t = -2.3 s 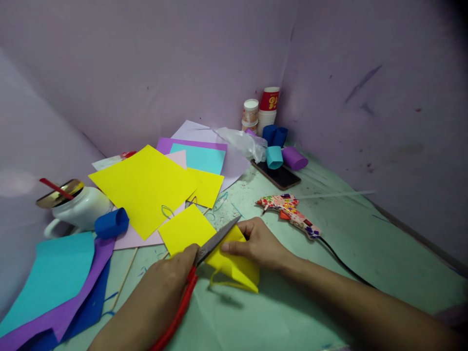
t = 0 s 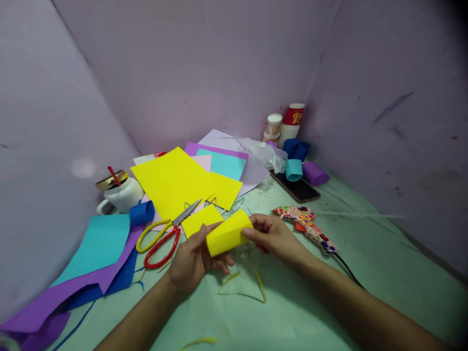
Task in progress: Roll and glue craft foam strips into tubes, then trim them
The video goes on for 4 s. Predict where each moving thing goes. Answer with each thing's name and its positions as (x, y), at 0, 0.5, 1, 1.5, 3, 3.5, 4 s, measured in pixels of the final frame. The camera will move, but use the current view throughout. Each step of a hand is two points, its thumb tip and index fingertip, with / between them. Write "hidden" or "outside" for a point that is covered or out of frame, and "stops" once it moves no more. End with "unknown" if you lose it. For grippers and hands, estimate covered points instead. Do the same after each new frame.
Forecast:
scissors with red and yellow handles: (174, 224) (174, 224) (174, 224) (173, 225) (206, 230) (205, 240) (205, 249)
yellow foam tube: (229, 233) (229, 234) (235, 230) (240, 221) (242, 256) (248, 242) (251, 242)
left hand: (209, 224)/(227, 226) (213, 234)/(219, 225) (188, 223)/(193, 220) (167, 239)/(172, 232) (222, 244)/(206, 220) unknown
right hand: (238, 232)/(241, 235) (236, 244)/(230, 236) (237, 232)/(229, 228) (242, 221)/(236, 218) (230, 257)/(230, 253) (243, 231)/(241, 233) (244, 235)/(245, 235)

